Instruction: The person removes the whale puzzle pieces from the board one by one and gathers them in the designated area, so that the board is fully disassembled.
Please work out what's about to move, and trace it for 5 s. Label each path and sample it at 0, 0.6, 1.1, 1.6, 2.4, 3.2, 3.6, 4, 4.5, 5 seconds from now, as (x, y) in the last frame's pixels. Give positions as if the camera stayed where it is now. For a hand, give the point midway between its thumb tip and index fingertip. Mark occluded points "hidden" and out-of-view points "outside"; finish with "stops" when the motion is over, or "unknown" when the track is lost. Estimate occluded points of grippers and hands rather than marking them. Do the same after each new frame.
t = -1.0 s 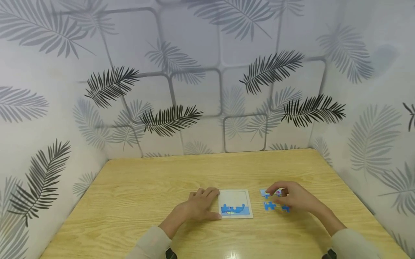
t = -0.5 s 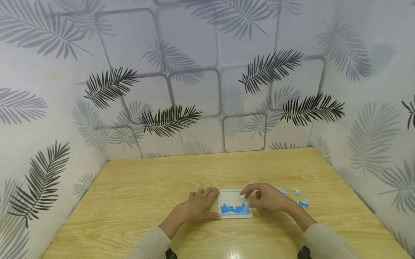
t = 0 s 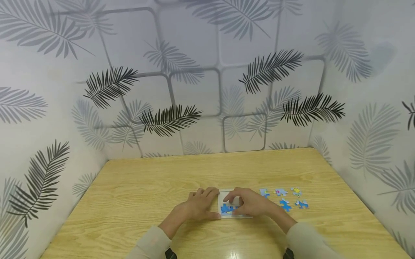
blue corner puzzle piece: (225, 210) (226, 210) (243, 205) (264, 203) (274, 221) stops
blue whale-belly edge puzzle piece: (232, 210) (232, 210) (232, 210) (232, 210) (232, 210) (232, 210) (232, 210) (234, 210) (235, 209) (239, 206)
right hand: (228, 202) (225, 205) (242, 200) (261, 199) (270, 214) (249, 202) (235, 201) (231, 205) (232, 205) (238, 200)

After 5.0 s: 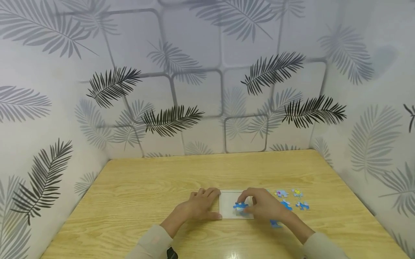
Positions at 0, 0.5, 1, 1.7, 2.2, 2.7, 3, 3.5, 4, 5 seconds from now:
blue whale-belly edge puzzle piece: (241, 206) (262, 204) (281, 207) (291, 220) stops
light blue corner puzzle piece: (244, 213) (244, 213) (244, 213) (244, 213) (244, 213) (244, 213) (243, 210) (244, 210) (245, 210) (296, 213)
right hand: (239, 200) (259, 199) (277, 203) (286, 214) (273, 205) (243, 202) (240, 204) (240, 205) (241, 205) (289, 206)

